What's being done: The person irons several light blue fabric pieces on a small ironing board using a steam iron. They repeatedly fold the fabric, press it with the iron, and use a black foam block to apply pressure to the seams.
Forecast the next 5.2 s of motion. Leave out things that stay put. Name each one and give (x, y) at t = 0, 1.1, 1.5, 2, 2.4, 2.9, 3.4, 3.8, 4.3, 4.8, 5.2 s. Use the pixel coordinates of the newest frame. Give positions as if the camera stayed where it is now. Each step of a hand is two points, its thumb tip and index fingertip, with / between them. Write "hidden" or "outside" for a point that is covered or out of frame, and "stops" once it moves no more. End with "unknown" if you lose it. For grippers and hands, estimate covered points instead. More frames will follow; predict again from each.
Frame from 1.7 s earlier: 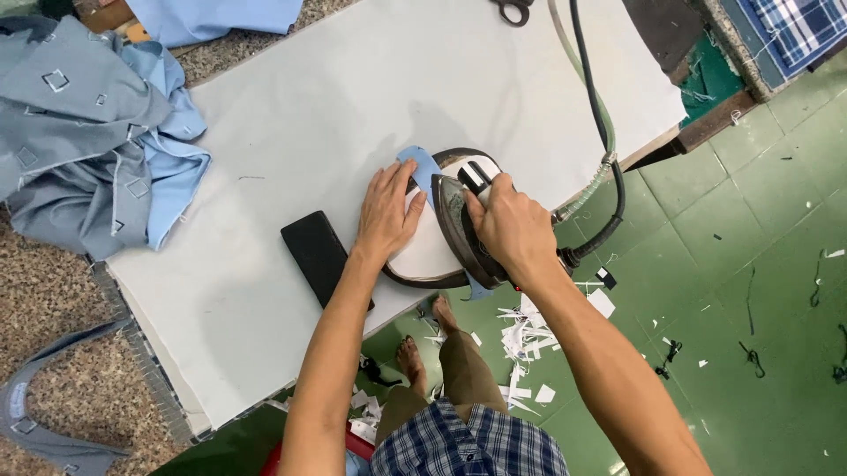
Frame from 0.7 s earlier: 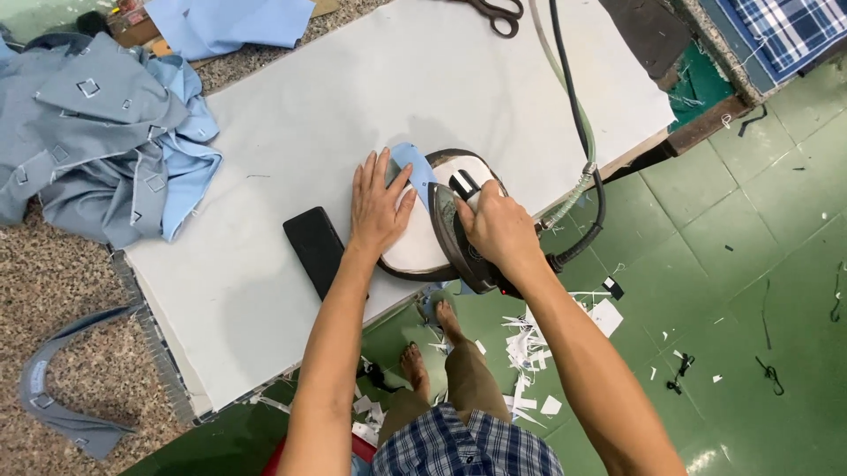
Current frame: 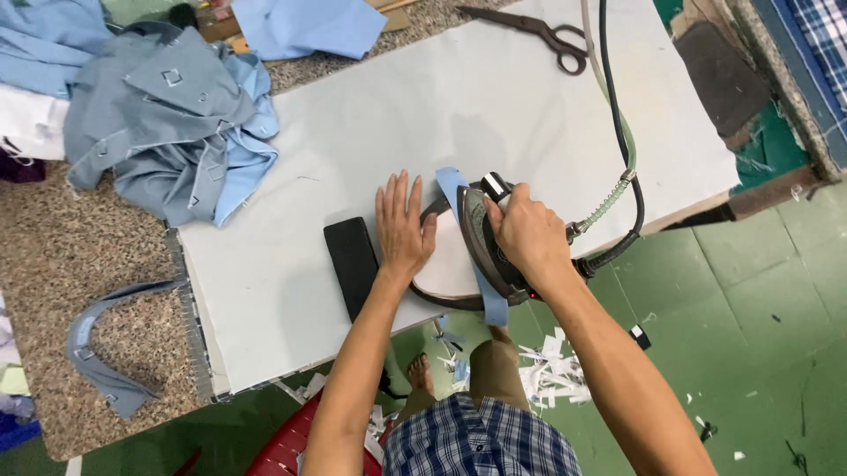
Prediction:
steam iron: (503, 241) (611, 195) (601, 180) (614, 180) (614, 180) (614, 180) (614, 180) (614, 180) (614, 180) (602, 179) (602, 181)
black foam block: (353, 267) (464, 272) (475, 212) (472, 217) (477, 250) (446, 223) (340, 201) stops
light blue fabric strip: (471, 251) (471, 251) (471, 251) (493, 295) (447, 201) (477, 285) (471, 246) (476, 253) (465, 234) (467, 234) (480, 265)
left hand: (435, 212)/(421, 178) (490, 265)/(451, 236) (504, 201)/(476, 178) (505, 205)/(477, 181) (514, 240)/(485, 215) (488, 213)/(458, 189) (529, 295)/(499, 258) (523, 297)/(496, 266) (519, 264)/(480, 235) (520, 264)/(481, 233) (499, 287)/(478, 224)
right hand: (488, 204)/(517, 213) (584, 161)/(599, 163) (598, 209)/(611, 160) (494, 312)/(507, 321) (494, 290)/(495, 297) (500, 310)/(504, 316) (511, 339)/(528, 334) (516, 206)/(475, 216) (498, 212)/(478, 221) (625, 224)/(632, 176) (582, 169)/(586, 139)

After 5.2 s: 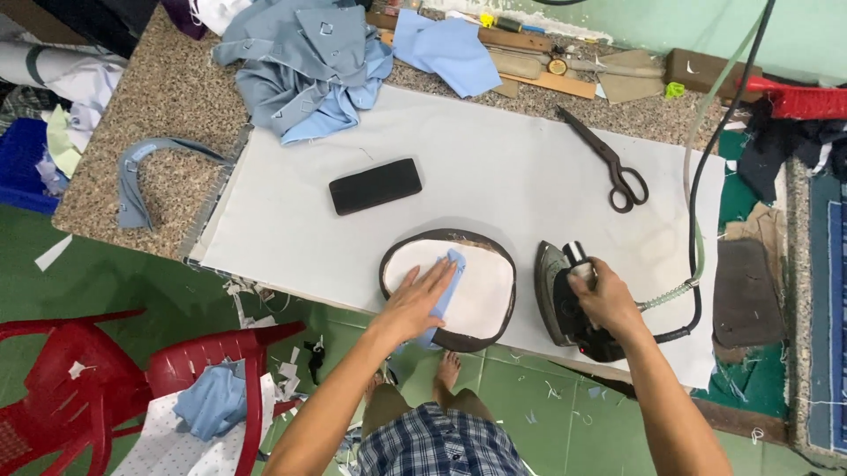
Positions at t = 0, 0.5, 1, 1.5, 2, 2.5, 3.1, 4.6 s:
steam iron: (578, 301) (465, 271) (455, 287) (450, 293) (449, 294) (443, 296) (444, 293) (508, 287)
black foam block: (375, 186) (375, 186) (375, 186) (375, 186) (375, 186) (375, 186) (363, 200) (421, 317)
light blue fabric strip: (441, 301) (420, 329) stops
left hand: (441, 325)/(456, 265) (442, 329)/(425, 259) (426, 324)/(418, 257) (409, 274)/(409, 228) (407, 274)/(407, 228) (406, 272)/(409, 228) (369, 218)/(364, 188) (439, 335)/(429, 301)
right hand: (566, 279)/(586, 262) (452, 247)/(476, 250) (460, 246)/(478, 263) (454, 258)/(471, 268) (450, 257)/(465, 272) (447, 260)/(463, 279) (451, 259)/(467, 279) (479, 261)/(503, 260)

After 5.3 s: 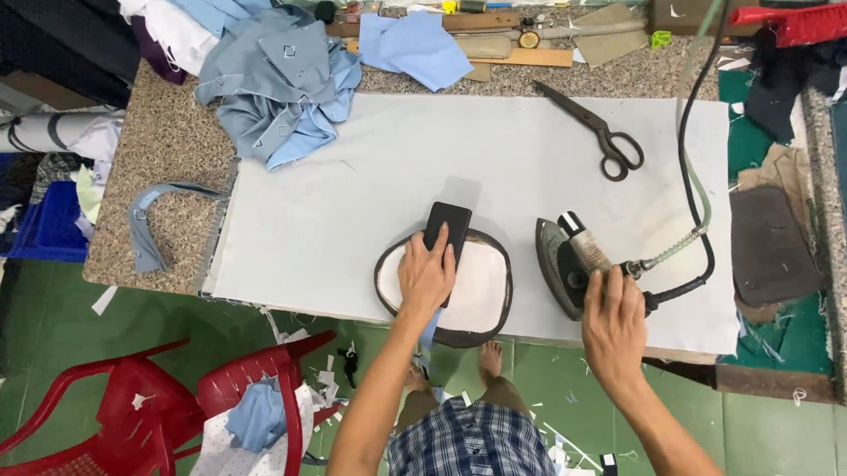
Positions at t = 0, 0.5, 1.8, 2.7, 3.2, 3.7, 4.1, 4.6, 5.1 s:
steam iron: (582, 271) (576, 277) (576, 277) (576, 277) (576, 277) (576, 277) (576, 277) (576, 277) (515, 291)
black foam block: (441, 251) (414, 240) hidden hidden hidden hidden hidden (280, 246) (280, 246)
light blue fabric strip: (430, 325) (422, 313) (150, 192) (132, 441) outside (213, 427) (203, 391) stops
gray-blue patterned collar: (142, 202) (142, 202) (142, 202) (124, 458) outside (204, 447) (211, 427) (211, 427) hidden
left hand: (449, 248)/(445, 227) (426, 250)/(410, 216) (128, 233)/(135, 239) outside outside (231, 463)/(236, 466) (263, 453)/(248, 458) (297, 380)/(292, 368) (439, 294)/(429, 258)
right hand: (598, 301)/(597, 275) (409, 367)/(411, 358) (211, 169)/(215, 164) (163, 395)/(170, 385) (197, 439)/(201, 432) (228, 404)/(231, 394) (298, 399)/(296, 384) (396, 331)/(398, 315) (500, 271)/(521, 260)

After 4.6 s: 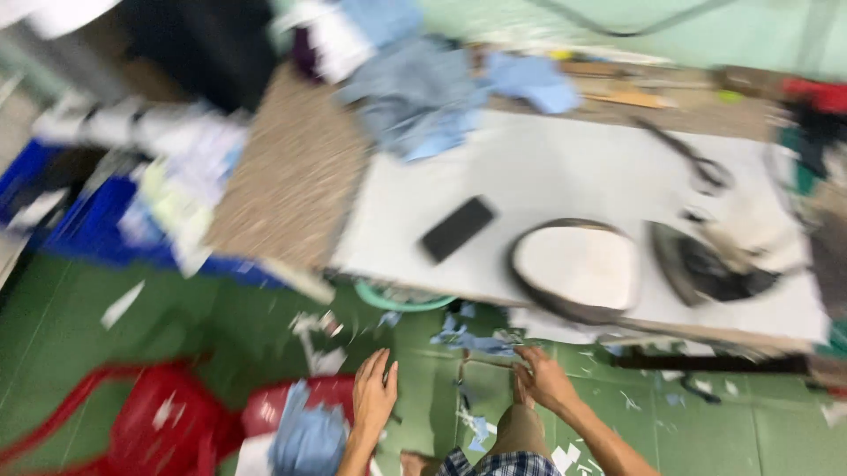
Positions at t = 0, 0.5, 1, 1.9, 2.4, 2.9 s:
steam iron: (704, 262) (662, 382) (769, 441) (807, 394) hidden hidden
black foam block: (457, 229) (457, 229) (457, 229) (457, 229) (446, 230) (436, 231)
oval white ironing pad with dark rim: (573, 270) (573, 270) (573, 270) (521, 325) (454, 209) (291, 98)
left hand: (394, 366)/(387, 352) (620, 354)/(617, 317) (591, 324)/(585, 285) (490, 282)/(460, 280) (402, 163)/(390, 163) (293, 171)/(266, 156)
right hand: (514, 366)/(514, 351) (658, 359)/(674, 358) (794, 429)/(784, 423) (582, 334)/(574, 334) (533, 222)/(532, 208) (411, 244)/(427, 219)

